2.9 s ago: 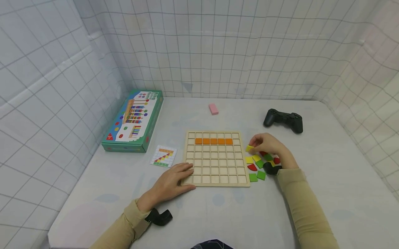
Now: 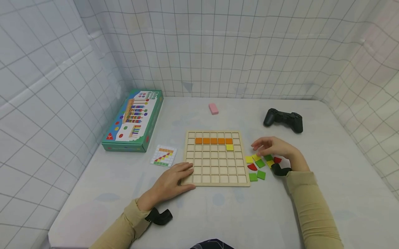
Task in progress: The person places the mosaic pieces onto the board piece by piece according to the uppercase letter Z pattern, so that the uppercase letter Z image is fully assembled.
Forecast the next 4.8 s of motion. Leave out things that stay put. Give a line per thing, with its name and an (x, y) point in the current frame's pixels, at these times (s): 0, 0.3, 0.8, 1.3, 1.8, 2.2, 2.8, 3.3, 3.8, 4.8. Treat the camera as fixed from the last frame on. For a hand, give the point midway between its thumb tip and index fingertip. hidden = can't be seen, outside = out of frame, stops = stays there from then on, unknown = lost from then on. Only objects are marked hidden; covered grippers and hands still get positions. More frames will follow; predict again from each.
yellow square tile: (256, 158) (256, 158) (256, 157) (256, 157) (260, 156) (243, 151) (224, 153) stops
right hand: (248, 151) (248, 153) (248, 155) (249, 157) (252, 157) (237, 149) (218, 150) (216, 151) (227, 143) (244, 149)

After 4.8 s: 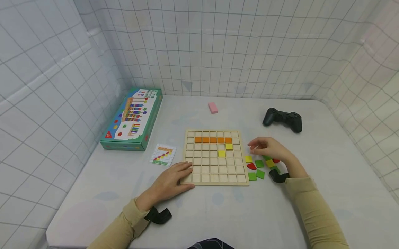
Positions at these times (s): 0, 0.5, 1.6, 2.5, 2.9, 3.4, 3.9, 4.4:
yellow square tile: (249, 159) (249, 159) (249, 158) (232, 155) (217, 158) (214, 161) stops
right hand: (243, 149) (242, 153) (242, 157) (225, 153) (210, 155) (207, 158) (215, 154) (242, 146)

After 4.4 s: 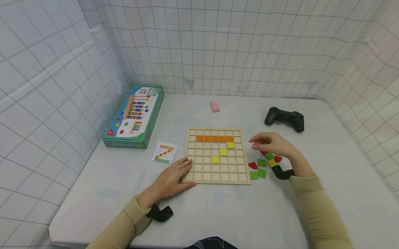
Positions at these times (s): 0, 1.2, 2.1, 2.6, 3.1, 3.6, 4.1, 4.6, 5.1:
yellow square tile: (272, 163) (272, 163) (271, 161) (272, 161) (273, 161) (273, 161) (248, 159) (213, 164) (207, 168)
right hand: (244, 145) (265, 157) (265, 162) (265, 161) (266, 161) (266, 162) (242, 158) (207, 160) (200, 164)

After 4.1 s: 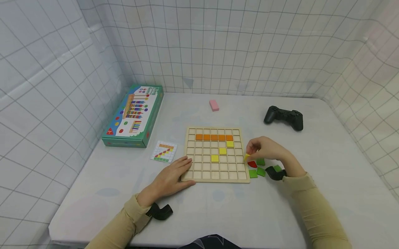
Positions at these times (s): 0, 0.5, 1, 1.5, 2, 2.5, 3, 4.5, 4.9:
yellow square tile: (247, 158) (212, 163) (206, 166) stops
right hand: (241, 157) (207, 159) (200, 163) (221, 144) (251, 133) (262, 135) (266, 137) (264, 146) (262, 144)

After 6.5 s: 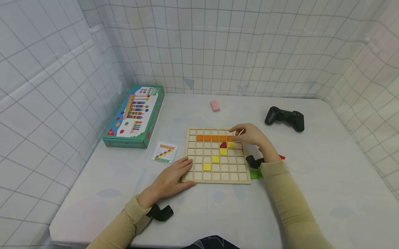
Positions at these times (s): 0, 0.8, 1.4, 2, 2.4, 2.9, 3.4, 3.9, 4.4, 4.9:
red quarter-circle tile: (263, 150) (263, 150) (263, 150) (263, 150) (262, 150) (262, 148) (258, 145) (234, 146) (217, 152) (216, 152)
right hand: (224, 135) (263, 134) (260, 142) (258, 146) (256, 148) (255, 148) (251, 146) (228, 146) (211, 148) (211, 147)

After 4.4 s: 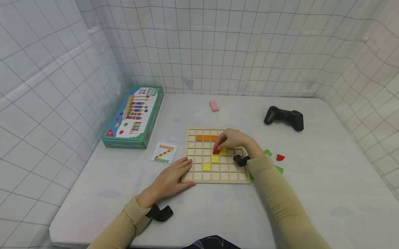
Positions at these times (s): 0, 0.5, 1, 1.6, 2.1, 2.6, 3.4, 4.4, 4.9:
red quarter-circle tile: (280, 158) (280, 158) (280, 158) (280, 158) (280, 158) (280, 158) (279, 157) (277, 156) (255, 142)
right hand: (210, 148) (210, 147) (244, 133) (271, 142) (274, 146) (273, 149) (271, 153) (268, 154) (247, 143)

